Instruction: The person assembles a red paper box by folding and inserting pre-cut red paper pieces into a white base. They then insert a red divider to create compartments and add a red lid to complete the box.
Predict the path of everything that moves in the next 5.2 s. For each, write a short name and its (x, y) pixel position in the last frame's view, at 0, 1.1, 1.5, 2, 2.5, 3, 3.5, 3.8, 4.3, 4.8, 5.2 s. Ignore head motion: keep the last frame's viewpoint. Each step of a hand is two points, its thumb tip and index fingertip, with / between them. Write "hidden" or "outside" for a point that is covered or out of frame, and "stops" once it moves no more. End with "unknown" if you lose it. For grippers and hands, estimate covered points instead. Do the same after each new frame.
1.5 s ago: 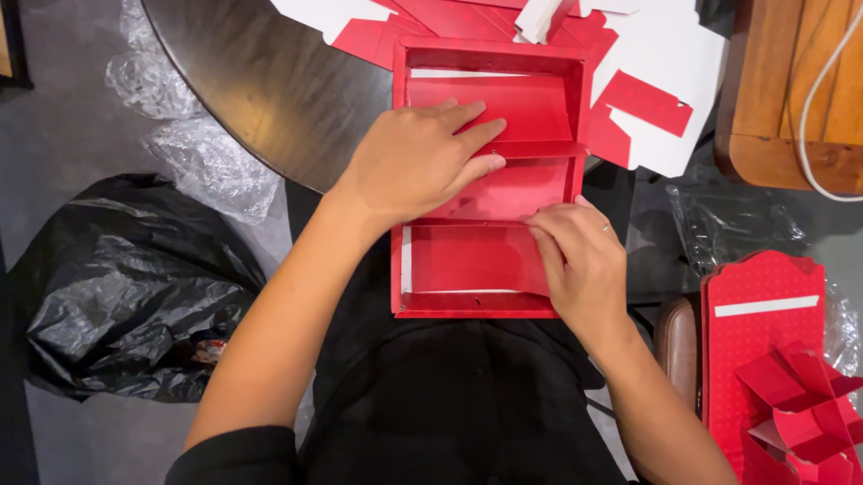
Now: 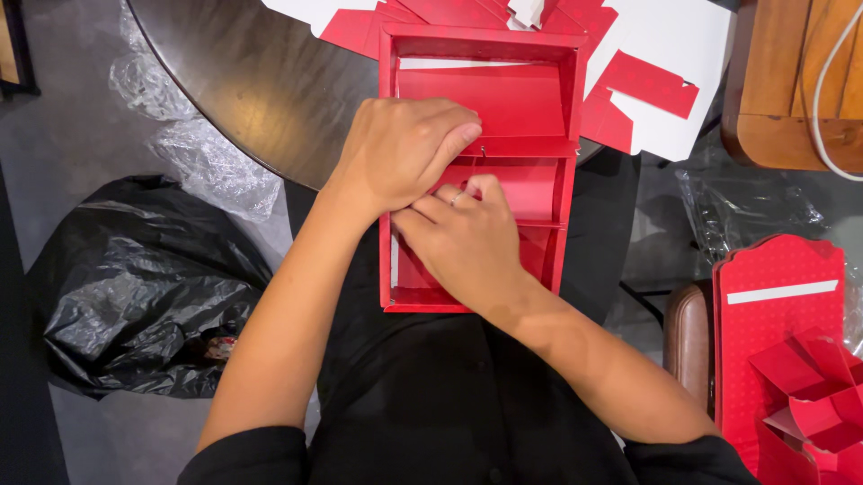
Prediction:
left hand: (470, 125)/(464, 128) (480, 149)/(464, 132) (457, 156)/(452, 138) (408, 158)/(424, 133) (408, 148)/(425, 132) (399, 154)/(398, 79) (393, 156)/(392, 106) (393, 153)/(396, 125) (389, 148)/(363, 99) (385, 158)/(362, 103) (385, 162)/(362, 104)
right hand: (411, 220)/(405, 214) (435, 228)/(426, 215) (439, 237)/(427, 217) (431, 231)/(420, 218) (438, 201)/(436, 183) (433, 149)/(420, 128) (438, 149)/(418, 120) (428, 143)/(423, 121) (415, 145)/(413, 128) (408, 143)/(406, 139) (405, 152)/(410, 145)

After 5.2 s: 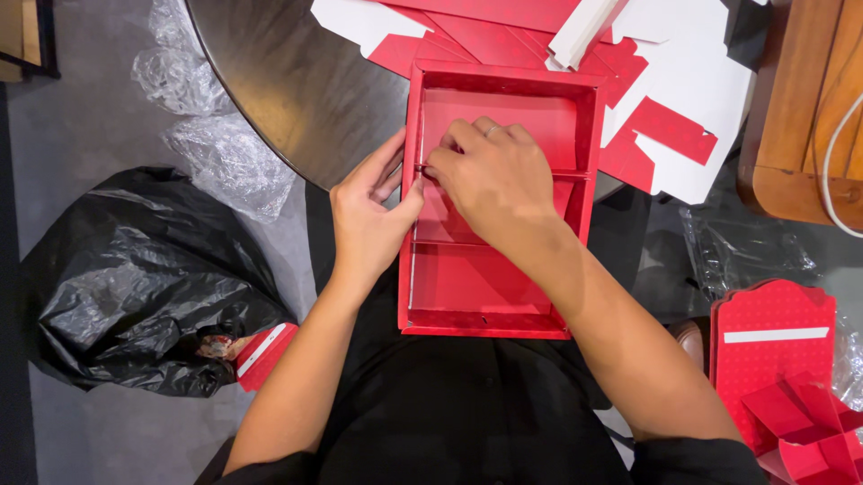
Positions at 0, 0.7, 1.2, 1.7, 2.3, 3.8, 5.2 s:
red paper box tray: (499, 201) (500, 206) (493, 206) (495, 214) (495, 211) (486, 211) (552, 158)
red folded insert with two partitions: (498, 206) (498, 210) (493, 210) (494, 216) (495, 214) (489, 214) (548, 178)
left hand: (420, 182)/(405, 126) (446, 190)/(455, 132) (541, 184)/(548, 176) (538, 186)/(548, 184) (549, 186)/(552, 181) (546, 266)/(544, 259) (447, 314)/(419, 222)
right hand: (440, 174)/(445, 168) (566, 176)/(562, 146) (578, 203)/(589, 164) (579, 204)/(586, 167) (577, 205)/(586, 166) (559, 274)/(565, 224) (488, 362)/(498, 315)

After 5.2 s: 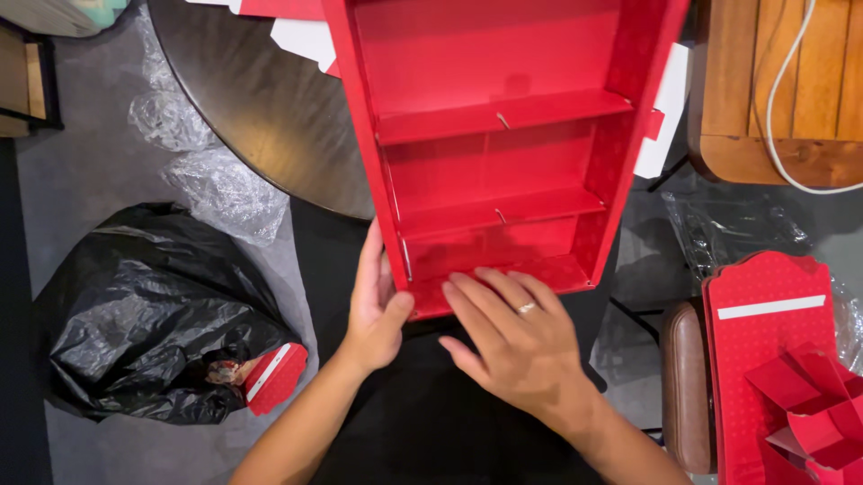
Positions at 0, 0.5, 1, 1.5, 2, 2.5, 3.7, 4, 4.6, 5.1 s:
red paper box tray: (496, 141) (496, 138) (515, 135) (510, 170) (529, 175) (528, 187) (475, 148) stops
red folded insert with two partitions: (494, 159) (493, 158) (508, 160) (501, 185) (513, 196) (517, 203) (472, 158) stops
left hand: (411, 295)/(384, 215) (416, 291)/(380, 216) (418, 283)/(394, 212) (406, 299)/(394, 208) (423, 309)/(410, 215) (439, 300)/(411, 217) (508, 206)/(531, 172) (507, 199)/(513, 184) stops
right hand: (456, 338)/(459, 291) (525, 320)/(544, 283) (588, 279)/(613, 213) (496, 259)/(488, 220) (476, 249)/(467, 233) (482, 254)/(463, 231) (535, 232)/(561, 170) (540, 238)/(548, 194) (545, 232)/(546, 191) (553, 230)/(547, 190)

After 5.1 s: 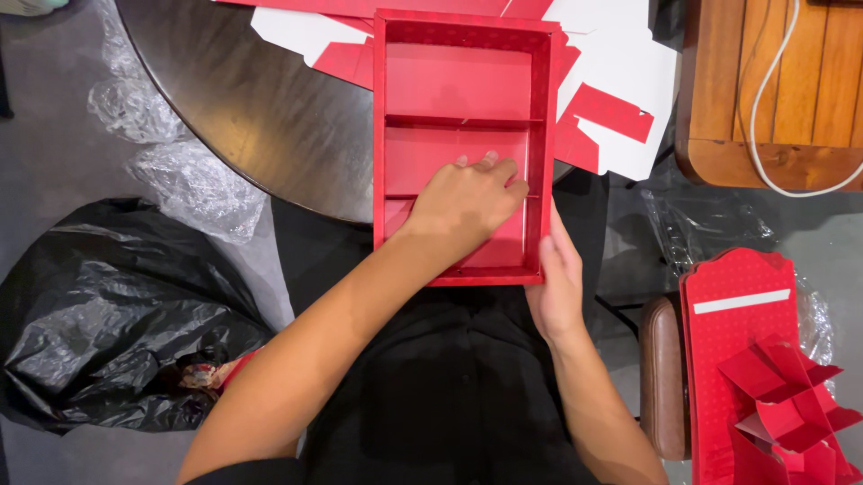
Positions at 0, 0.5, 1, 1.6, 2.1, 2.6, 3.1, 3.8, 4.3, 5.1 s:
red paper box tray: (464, 148) (462, 150) (451, 155) (436, 169) (435, 212) (434, 200) (432, 193) (466, 233) (383, 231) (409, 180)
red folded insert with two partitions: (461, 158) (459, 159) (450, 160) (436, 174) (440, 219) (439, 212) (435, 203) (463, 242) (385, 235) (410, 184)
long red folded divider strip: outside outside outside outside outside outside outside outside outside (779, 307)
left hand: (502, 199)/(506, 187) (510, 199)/(517, 187) (445, 125)/(444, 116) (335, 105)/(319, 61) (338, 235)/(385, 201) (323, 243)/(350, 198) (354, 259)/(315, 182) (378, 272)/(350, 182) (316, 268)/(284, 202) (399, 305)/(346, 239)
right hand: (547, 234)/(539, 192) (541, 236)/(544, 195) (538, 234)/(540, 194) (538, 236)/(538, 195) (547, 264)/(541, 225) (558, 273)/(554, 226) (539, 282)/(558, 219) (568, 284)/(589, 187) (580, 132)/(574, 85) (738, 237)/outside

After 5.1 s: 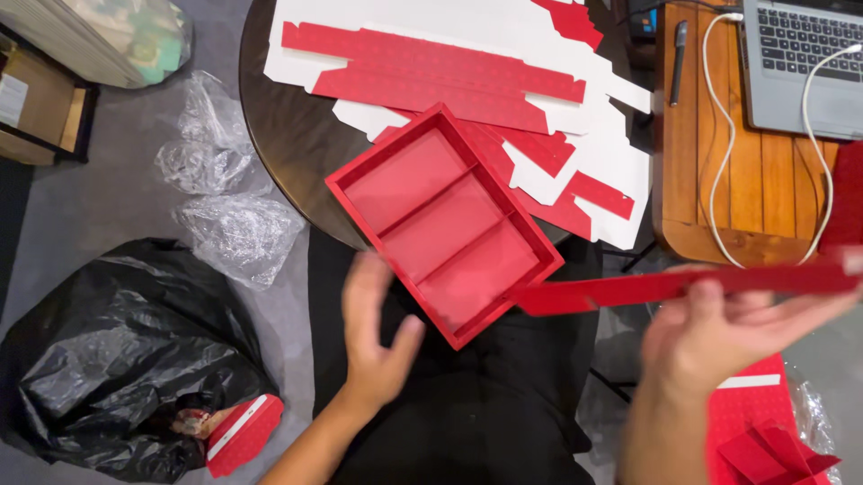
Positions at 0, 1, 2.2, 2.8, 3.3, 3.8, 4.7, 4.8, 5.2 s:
red paper box tray: (445, 224) (450, 226) (469, 232) stops
red folded insert with two partitions: (445, 226) (448, 227) (469, 234) stops
long red folded divider strip: (688, 287) (532, 200) (477, 231) stops
left hand: (426, 323)/(393, 263) (357, 188)/(352, 133) (425, 220)/(421, 214) (416, 213)/(418, 215) (418, 211)/(417, 211) (421, 213)/(420, 205) (434, 218)/(431, 211) stops
right hand: (689, 277)/(788, 266) (565, 257)/(573, 245) (524, 249)/(532, 242) (522, 251)/(528, 245) (519, 251)/(527, 244) (517, 251)/(524, 245) (518, 253)/(526, 247) (519, 253)/(527, 247) (511, 254)/(520, 243)

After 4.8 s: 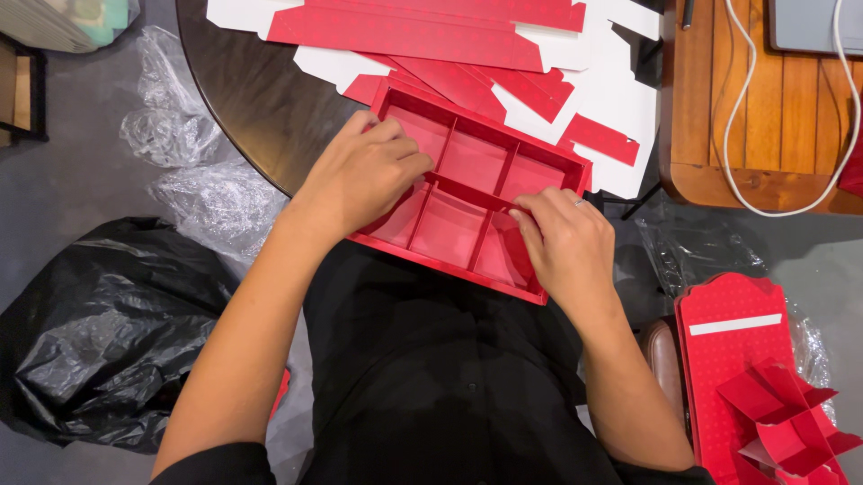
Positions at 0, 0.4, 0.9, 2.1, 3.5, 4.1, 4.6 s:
left hand: (417, 178)/(415, 171) (417, 179)/(416, 171) (417, 179)/(411, 171) (408, 169)/(412, 166) (406, 182)/(409, 169) (402, 179)/(403, 152) (404, 175)/(413, 163)
right hand: (514, 212)/(522, 205) (505, 214)/(515, 200) (497, 206)/(510, 200) (492, 208)/(506, 206) (486, 211)/(498, 209) (488, 213)/(502, 211) (494, 210)/(506, 206)

